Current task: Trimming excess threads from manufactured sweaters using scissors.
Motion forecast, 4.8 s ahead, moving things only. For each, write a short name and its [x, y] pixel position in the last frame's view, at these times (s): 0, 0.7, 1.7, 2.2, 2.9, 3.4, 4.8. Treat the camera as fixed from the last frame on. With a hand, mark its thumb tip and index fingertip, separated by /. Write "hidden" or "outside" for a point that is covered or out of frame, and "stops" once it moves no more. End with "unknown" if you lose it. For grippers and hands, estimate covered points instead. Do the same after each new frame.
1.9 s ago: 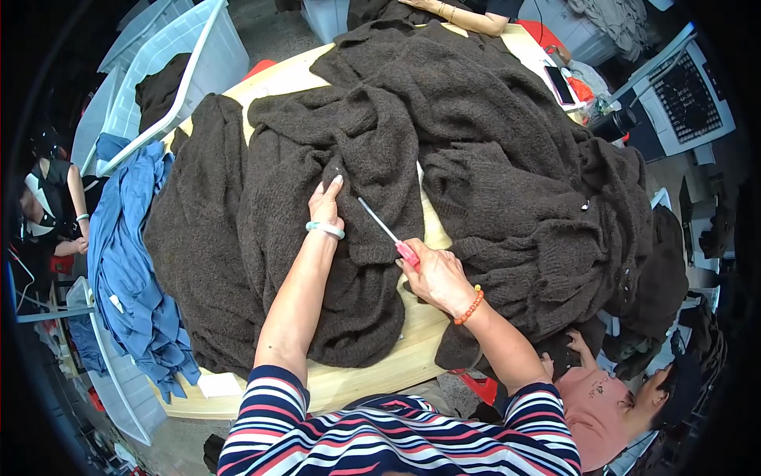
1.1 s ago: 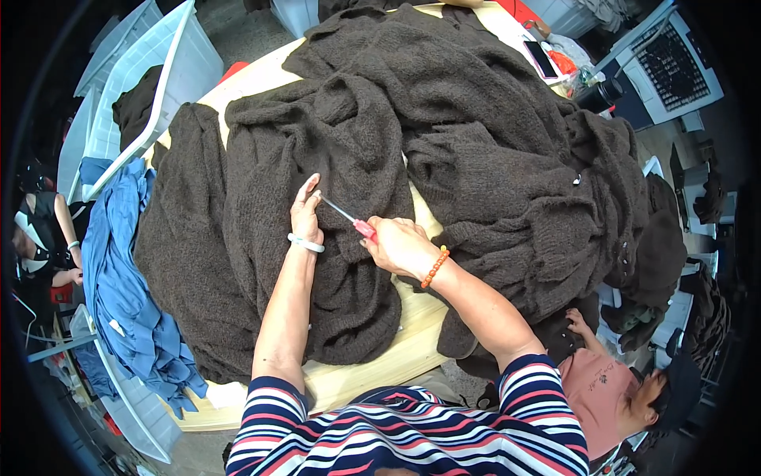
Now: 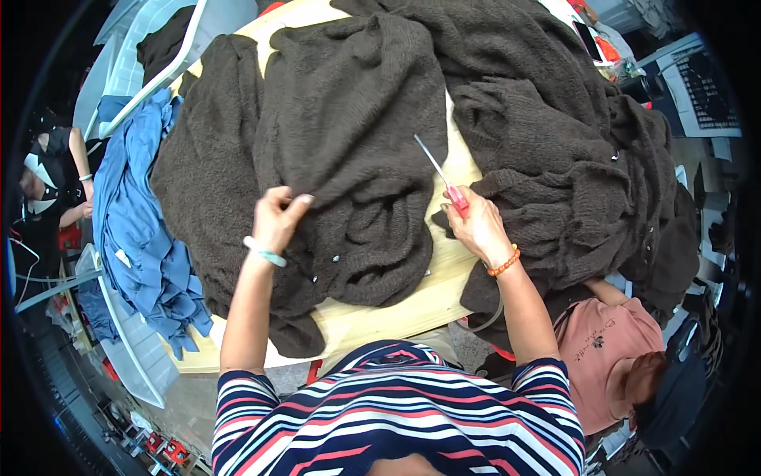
red air blow gun with metal nozzle: [455, 198] [440, 267] hidden hidden [551, 220] [596, 52] [541, 47]
dark brown knit sweater: [345, 131] [370, 115] [618, 108] [635, 193] [636, 155] stops
bundle of dark brown sweaters: [499, 42] [499, 42] [499, 42] [499, 42] [499, 42] [481, 43] [399, 71]
left hand: [304, 198]/[295, 197] [328, 172]/[345, 151] [668, 275]/[727, 233] [572, 181]/[587, 182] [430, 128]/[425, 135] [451, 68]/[424, 69] [315, 91]/[338, 84]
right hand: [448, 207]/[451, 198] [438, 275]/[444, 263] [674, 158]/[687, 129] [590, 226]/[594, 220] [540, 224]/[556, 198] [584, 44]/[586, 53] [523, 46]/[526, 44]

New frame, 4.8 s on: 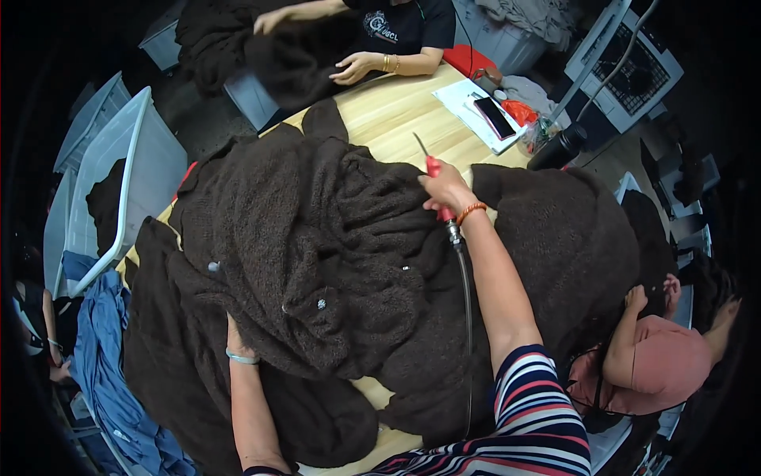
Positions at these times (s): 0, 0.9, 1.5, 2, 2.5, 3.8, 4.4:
red air blow gun with metal nozzle: [435, 173] [164, 326] [285, 416] [414, 379] [434, 397] [462, 329] [340, 466]
bundle of dark brown sweaters: [303, 250] [152, 289] [207, 358] [208, 342] stops
dark brown knit sweater: [422, 321] [422, 321] [422, 321] [422, 321] [443, 212] [417, 268] [416, 289]
left hand: [229, 302]/[250, 284] [154, 424]/[163, 415] [184, 445]/[187, 436] [288, 335]/[283, 298] [433, 166]/[427, 149] [421, 326]/[401, 292] [293, 461]/[335, 471]
right hand: [413, 184]/[421, 172] [167, 362]/[162, 318] [285, 429]/[270, 400] [398, 389]/[391, 360] [421, 403]/[408, 381] [446, 333]/[440, 319] [337, 475]/[328, 460]

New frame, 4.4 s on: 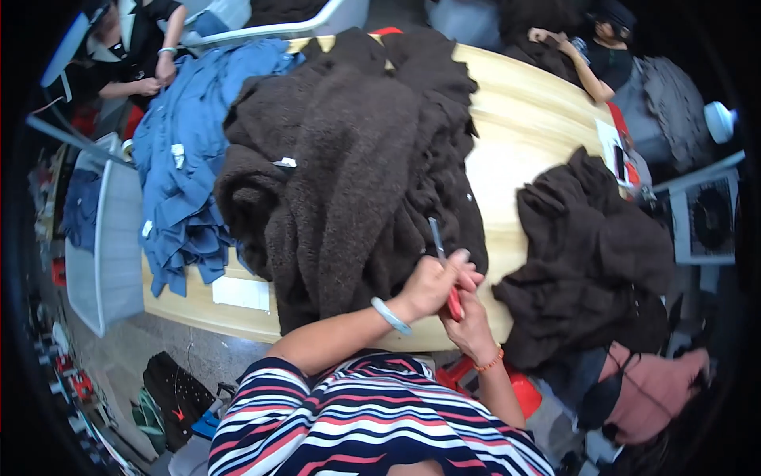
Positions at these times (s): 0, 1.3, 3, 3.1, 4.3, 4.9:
red air blow gun with metal nozzle: [453, 297] [475, 286] [460, 273] [458, 273] [442, 302] [423, 318]
dark brown buttoned sweater: [327, 202] [296, 212] [321, 197] [321, 196] [312, 200] [308, 203]
left hand: [460, 252]/[472, 288] [326, 247]/[311, 208] [365, 188]/[367, 179] [363, 187]/[366, 179] [369, 252]/[371, 225] [352, 225]/[352, 221]
right hand: [439, 309]/[445, 287] [476, 293]/[474, 279] [464, 284]/[463, 273] [461, 285]/[461, 274] [452, 313]/[453, 301] [432, 333]/[440, 325]

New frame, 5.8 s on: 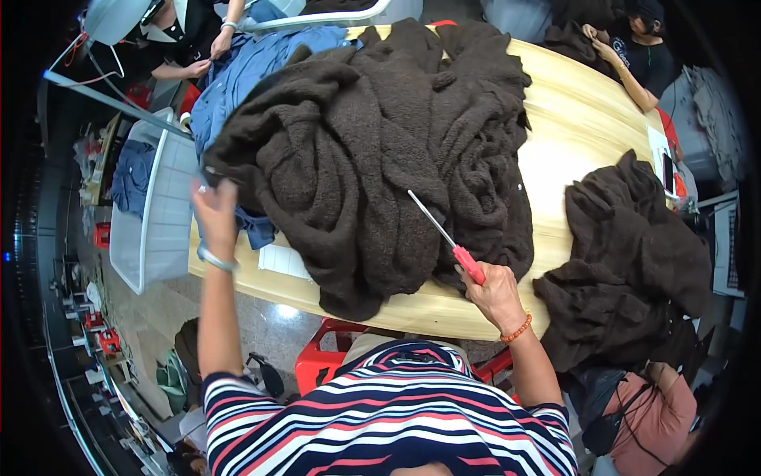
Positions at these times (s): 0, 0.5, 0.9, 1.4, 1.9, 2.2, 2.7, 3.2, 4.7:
red air blow gun with metal nozzle: [467, 263] [395, 256] [342, 169] [698, 87] [530, 173] [475, 250] [553, 200] [550, 158] [496, 215]
dark brown buttoned sweater: [333, 178] [342, 182] [301, 235] [434, 200] [408, 213] [420, 218] [421, 216] [403, 197] [396, 200]
left hand: [229, 190]/[205, 178] [309, 263]/[310, 242] [253, 307]/[257, 271] [206, 234]/[227, 193] [369, 244]/[380, 221] [345, 242]/[368, 222] [321, 181]/[336, 178] [318, 167]/[327, 162] [429, 191]/[434, 163]
right hand: [462, 269]/[472, 279] [399, 283]/[407, 268] [339, 214]/[343, 179] [637, 120]/[652, 65] [521, 187]/[534, 197] [453, 277]/[484, 254] [546, 220]/[549, 200] [544, 169]/[563, 178] [506, 232]/[513, 223]

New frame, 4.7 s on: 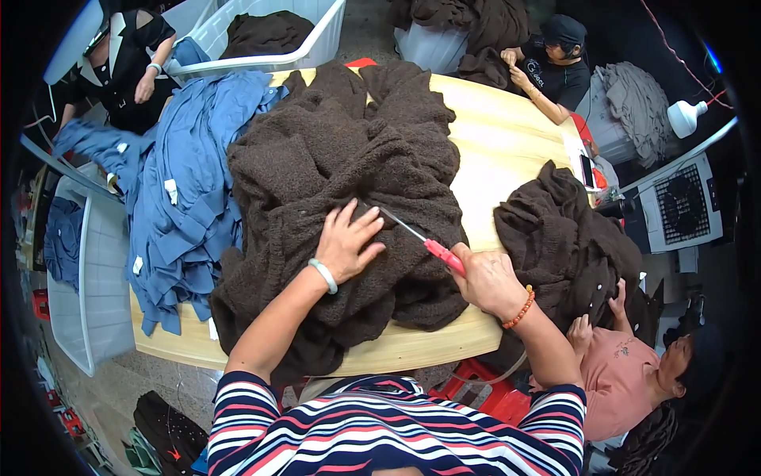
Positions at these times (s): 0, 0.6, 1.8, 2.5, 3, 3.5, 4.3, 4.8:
red air blow gun with metal nozzle: [444, 256] [433, 266] [414, 276] [377, 287] [368, 280] [371, 279] [436, 276] [436, 289]
dark brown buttoned sweater: [345, 256] [345, 256] [341, 260] [343, 264] [339, 265] [342, 268] [340, 258] [341, 272]
left hand: [375, 243]/[377, 216] [360, 212]/[357, 207] [318, 220]/[309, 206] [279, 226]/[278, 214] [280, 228]/[276, 201] [292, 234]/[294, 230] [359, 214]/[356, 202] [363, 241]/[367, 235]
right hand: [456, 268]/[461, 260] [443, 280]/[446, 268] [429, 288]/[426, 274] [390, 300]/[388, 282] [386, 294]/[384, 279] [390, 294]/[395, 283] [444, 289]/[448, 282] [438, 307]/[438, 292]

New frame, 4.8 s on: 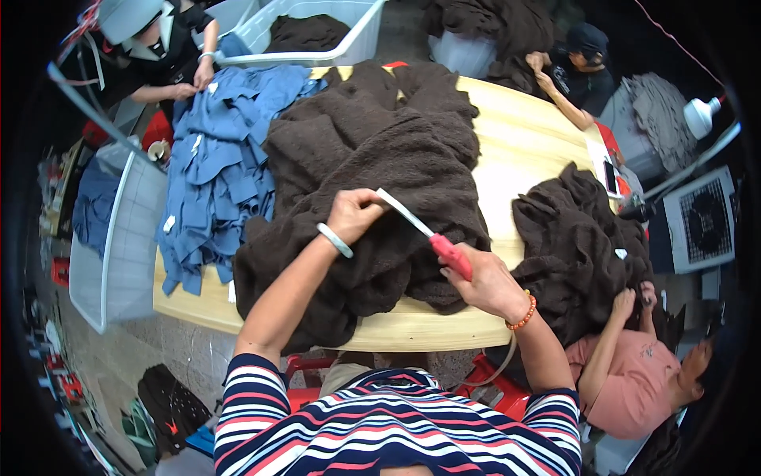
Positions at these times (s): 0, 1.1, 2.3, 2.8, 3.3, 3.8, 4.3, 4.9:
red air blow gun with metal nozzle: [449, 253] [530, 283] [497, 347] [474, 284] [447, 280] [455, 266] [469, 269] [408, 203]
dark brown buttoned sweater: [363, 238] [404, 271] [449, 286] [454, 292] stops
dark brown buttoned sweater: hidden hidden [336, 229] [336, 227] [334, 217] [326, 207] [328, 202] [328, 202]
left hand: [385, 208]/[389, 204] [417, 235]/[437, 214] [321, 346]/[316, 338] [267, 231]/[263, 225] [323, 265]/[282, 248] [287, 194]/[293, 185] [383, 190]/[376, 157] [365, 193]/[363, 169]
right hand: [450, 272]/[451, 256] [523, 298]/[517, 283] [503, 358]/[494, 339] [472, 297]/[465, 276] [448, 289]/[441, 269] [456, 277]/[448, 255] [466, 277]/[466, 256] [416, 217]/[423, 216]

